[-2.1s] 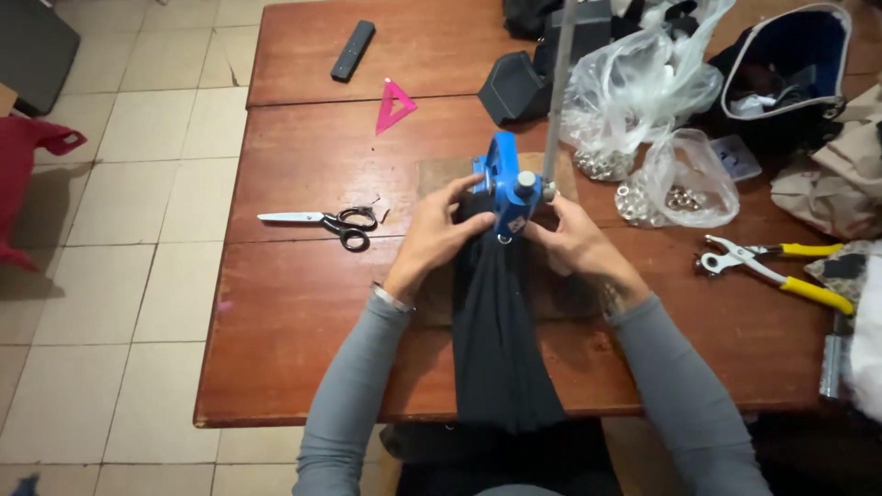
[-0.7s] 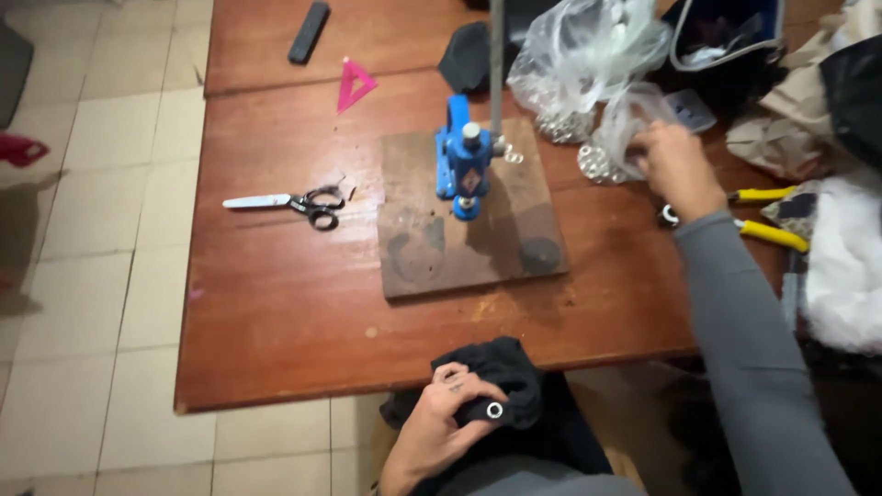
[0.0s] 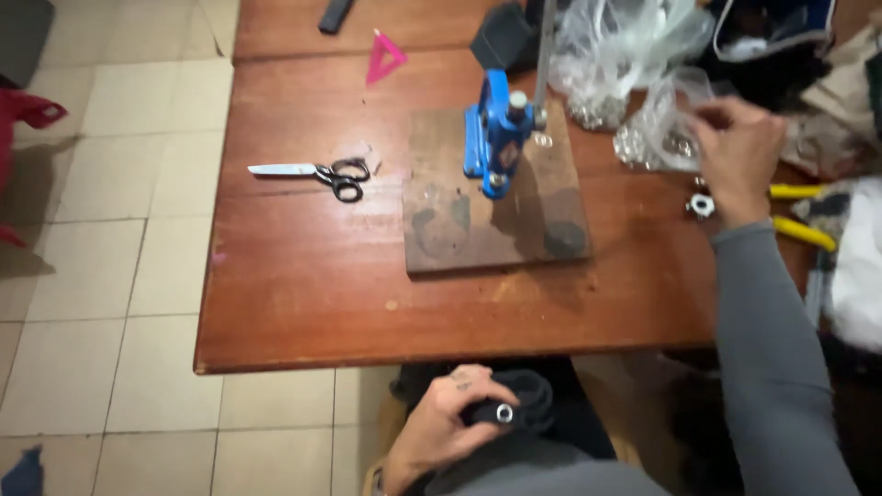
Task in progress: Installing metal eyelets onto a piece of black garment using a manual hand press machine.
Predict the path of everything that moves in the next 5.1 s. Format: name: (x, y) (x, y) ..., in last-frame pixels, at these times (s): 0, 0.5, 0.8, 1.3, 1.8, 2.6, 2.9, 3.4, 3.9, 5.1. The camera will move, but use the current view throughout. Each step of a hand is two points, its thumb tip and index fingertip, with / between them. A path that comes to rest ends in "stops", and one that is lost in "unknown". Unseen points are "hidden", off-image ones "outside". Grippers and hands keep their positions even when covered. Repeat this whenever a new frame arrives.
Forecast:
black garment with eyelets: (513, 405) (520, 408) (516, 414) (510, 360) (510, 305) (508, 290) (505, 292) (495, 288) (507, 323) (549, 326)
left hand: (506, 425)/(507, 403) (509, 432)/(512, 408) (504, 436)/(507, 411) (501, 332)/(515, 328) (481, 229)/(486, 223) (481, 143)/(483, 143) (399, 223)/(396, 212) (468, 394)/(426, 361) (454, 415)/(451, 397) (430, 303)/(428, 292)
right hand: (692, 119)/(699, 111) (514, 201)/(518, 186) (499, 198)/(505, 188) (545, 348)/(540, 332) (519, 229)/(522, 212) (510, 148)/(498, 142) (583, 215)/(588, 201) (509, 381)/(523, 361) (578, 408)/(573, 384) (661, 326)/(659, 317)

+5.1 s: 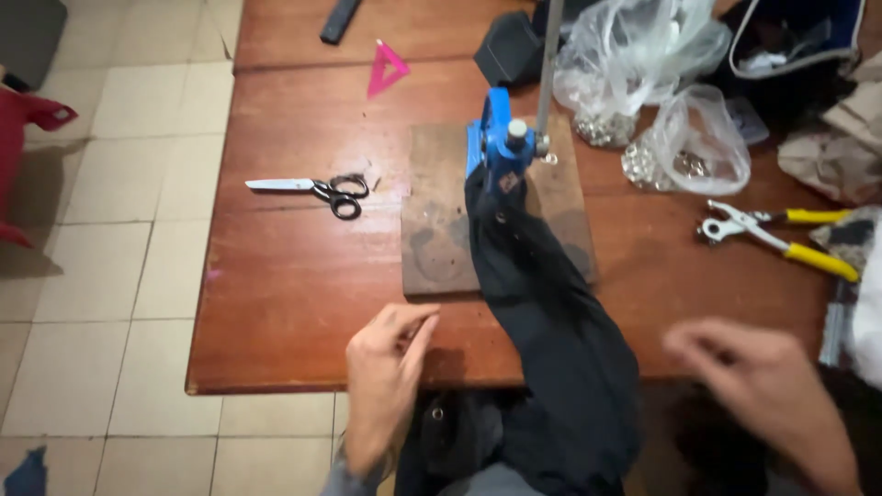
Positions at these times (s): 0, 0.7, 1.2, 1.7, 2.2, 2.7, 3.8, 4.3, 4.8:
black garment with eyelets: (558, 344) (559, 332) (542, 314) (539, 311) (540, 317) (518, 320) (525, 319) (526, 317) (531, 312)
left hand: (434, 323)/(432, 311) (474, 217)/(471, 209) (462, 153)/(459, 160) (465, 148)/(463, 150) (482, 245)/(460, 237) (431, 218)/(428, 213) (471, 175)/(468, 174) (451, 196)/(443, 189) (483, 209)/(478, 209)
right hand: (678, 347)/(675, 337) (531, 216)/(533, 213) (541, 166)/(536, 166) (538, 166)/(537, 154) (544, 228)/(549, 212) (547, 218)/(552, 206) (538, 160)/(529, 158) (552, 181)/(560, 169) (530, 210)/(533, 210)

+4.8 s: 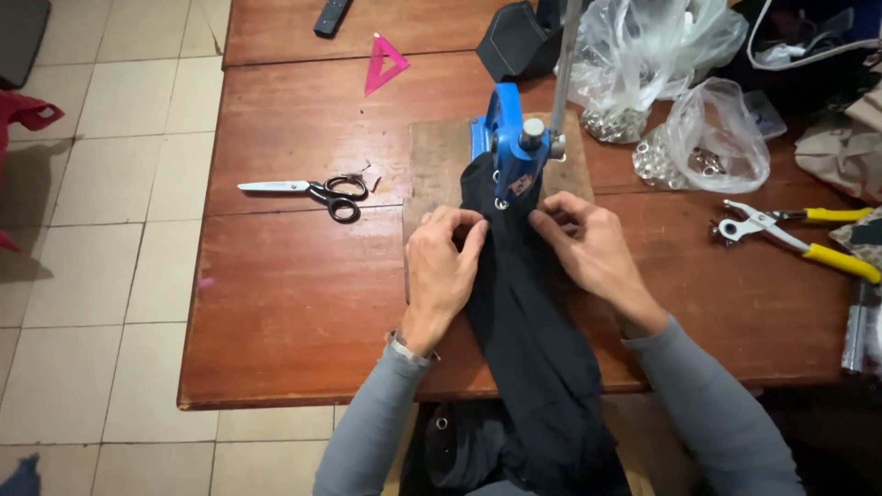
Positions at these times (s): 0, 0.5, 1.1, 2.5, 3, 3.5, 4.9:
black garment with eyelets: (535, 331) (530, 329) (529, 333) (511, 331) (513, 332) (514, 339) (516, 323)
left hand: (483, 222)/(478, 222) (466, 219)/(462, 218) (465, 210)/(460, 210) (462, 193)/(453, 189) (464, 198)/(457, 193) (458, 203)/(459, 193) (512, 225)/(508, 186)
right hand: (532, 221)/(536, 221) (547, 211)/(549, 212) (546, 212)/(551, 216) (536, 199)/(541, 198) (534, 198)/(541, 200) (520, 208)/(529, 202) (522, 217)/(521, 202)

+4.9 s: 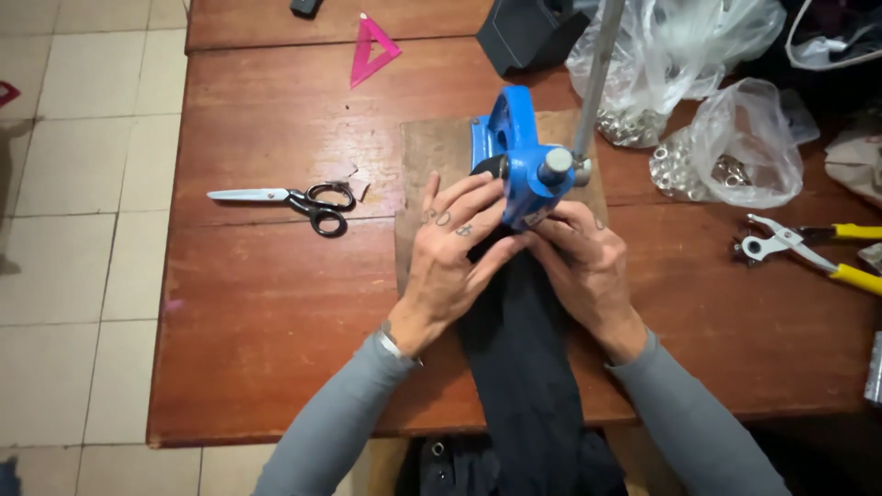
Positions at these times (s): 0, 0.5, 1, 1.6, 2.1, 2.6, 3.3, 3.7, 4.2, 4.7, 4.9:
right hand: (528, 233)/(528, 218) (527, 240)/(530, 224) (542, 228)/(536, 214) (535, 227)/(534, 214) (538, 234)/(535, 219) (588, 152)/(599, 134) (528, 233)/(535, 227) (518, 239)/(514, 218) (521, 234)/(520, 217) (514, 234)/(514, 214) (510, 240)/(512, 215)

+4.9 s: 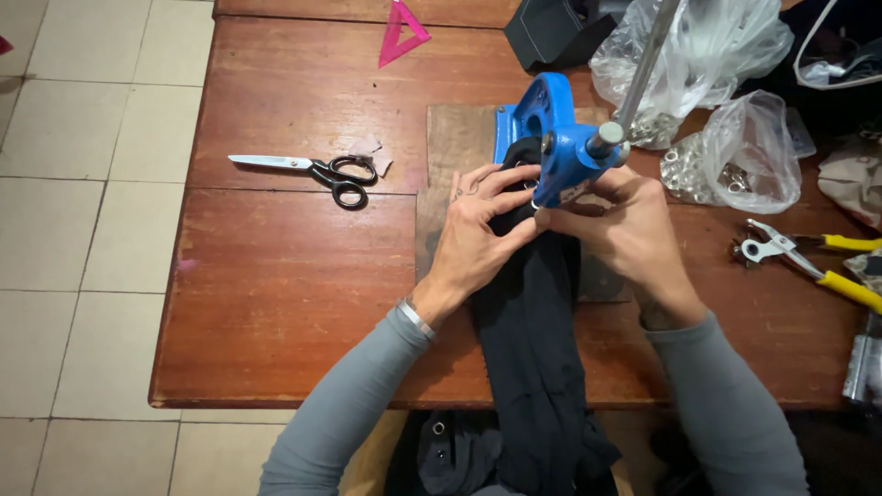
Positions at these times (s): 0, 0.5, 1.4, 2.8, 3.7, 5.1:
metal lever of the blue hand press: (646, 66) (646, 66) (646, 66) (670, 216) (651, 307) (657, 60)
right hand: (545, 222)/(549, 197) (553, 214)/(554, 196) (549, 217)/(552, 199) (847, 397)/(800, 386) outside/(633, 464) (572, 199)/(578, 196)

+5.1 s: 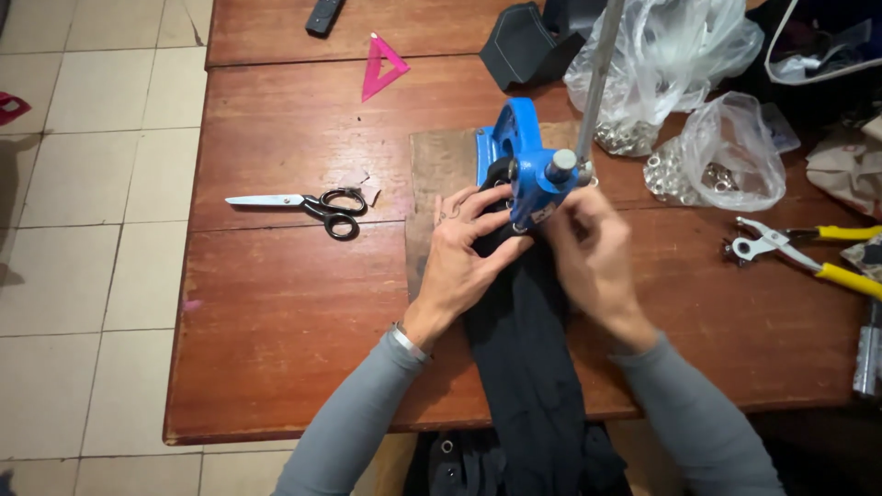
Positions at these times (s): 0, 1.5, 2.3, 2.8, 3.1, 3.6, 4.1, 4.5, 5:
black garment with eyelets: (526, 351) (548, 436) (543, 426) (540, 419) (536, 418) (534, 417) (550, 481) (567, 438) (530, 367)
left hand: (524, 246)/(520, 216) (536, 411)/(531, 374) (527, 398)/(516, 378) (525, 399)/(514, 377) (522, 397)/(511, 377) (518, 400)/(511, 370) (581, 462)/(588, 415) (550, 449)/(547, 412) (497, 279)/(485, 261)
right hand: (542, 217)/(548, 214) (591, 358)/(582, 326) (733, 166)/(721, 155) (730, 157)/(737, 139) (534, 233)/(542, 221) (537, 232)/(547, 211) (629, 468)/(572, 386) (655, 363)/(615, 362) (539, 271)/(539, 247)

